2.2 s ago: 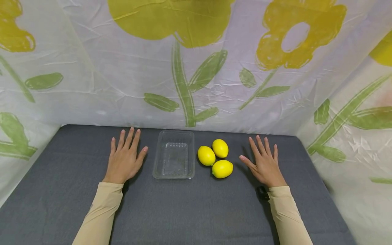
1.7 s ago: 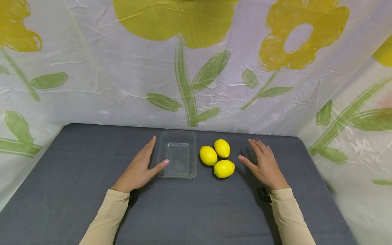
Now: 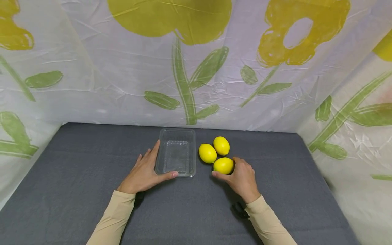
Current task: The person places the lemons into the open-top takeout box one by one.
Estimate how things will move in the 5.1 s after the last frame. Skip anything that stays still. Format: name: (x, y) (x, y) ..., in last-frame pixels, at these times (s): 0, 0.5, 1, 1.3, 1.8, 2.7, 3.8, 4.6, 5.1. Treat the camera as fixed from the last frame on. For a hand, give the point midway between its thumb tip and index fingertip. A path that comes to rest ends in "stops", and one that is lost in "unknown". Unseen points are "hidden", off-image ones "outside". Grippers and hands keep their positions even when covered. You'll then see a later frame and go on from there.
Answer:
yellow lemon: (224, 165) (226, 164) (218, 155) (209, 149) (191, 143) (175, 144) stops
right hand: (218, 167) (220, 165) (213, 155) (204, 149) (187, 143) (170, 143) (168, 144) (167, 144) (170, 143)

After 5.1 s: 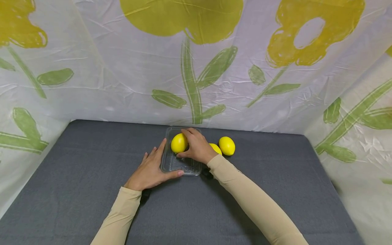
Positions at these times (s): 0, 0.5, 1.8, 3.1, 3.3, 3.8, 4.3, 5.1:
yellow lemon: (227, 146) (227, 146) (227, 146) (226, 143) (226, 143) (229, 140) (220, 137) (185, 151)
right hand: (176, 142) (179, 140) (227, 138) (224, 145) (224, 145) (226, 142) (218, 140) (185, 151)

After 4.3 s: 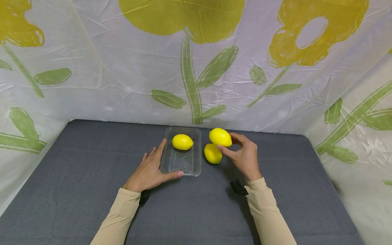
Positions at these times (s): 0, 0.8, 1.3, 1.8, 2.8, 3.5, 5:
yellow lemon: (220, 137) (185, 152) (179, 154) (178, 154) (179, 156) stops
right hand: (218, 141) (185, 152) (179, 154) (178, 155) (178, 155) (201, 147) (209, 153)

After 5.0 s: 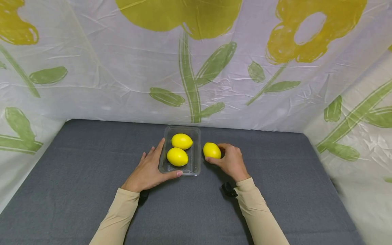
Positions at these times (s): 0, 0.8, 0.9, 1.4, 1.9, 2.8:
yellow lemon: (212, 151) (210, 144) (209, 144) (198, 147) (191, 147) (189, 147)
right hand: (208, 152) (206, 145) (204, 145) (194, 147) (187, 146) (185, 152)

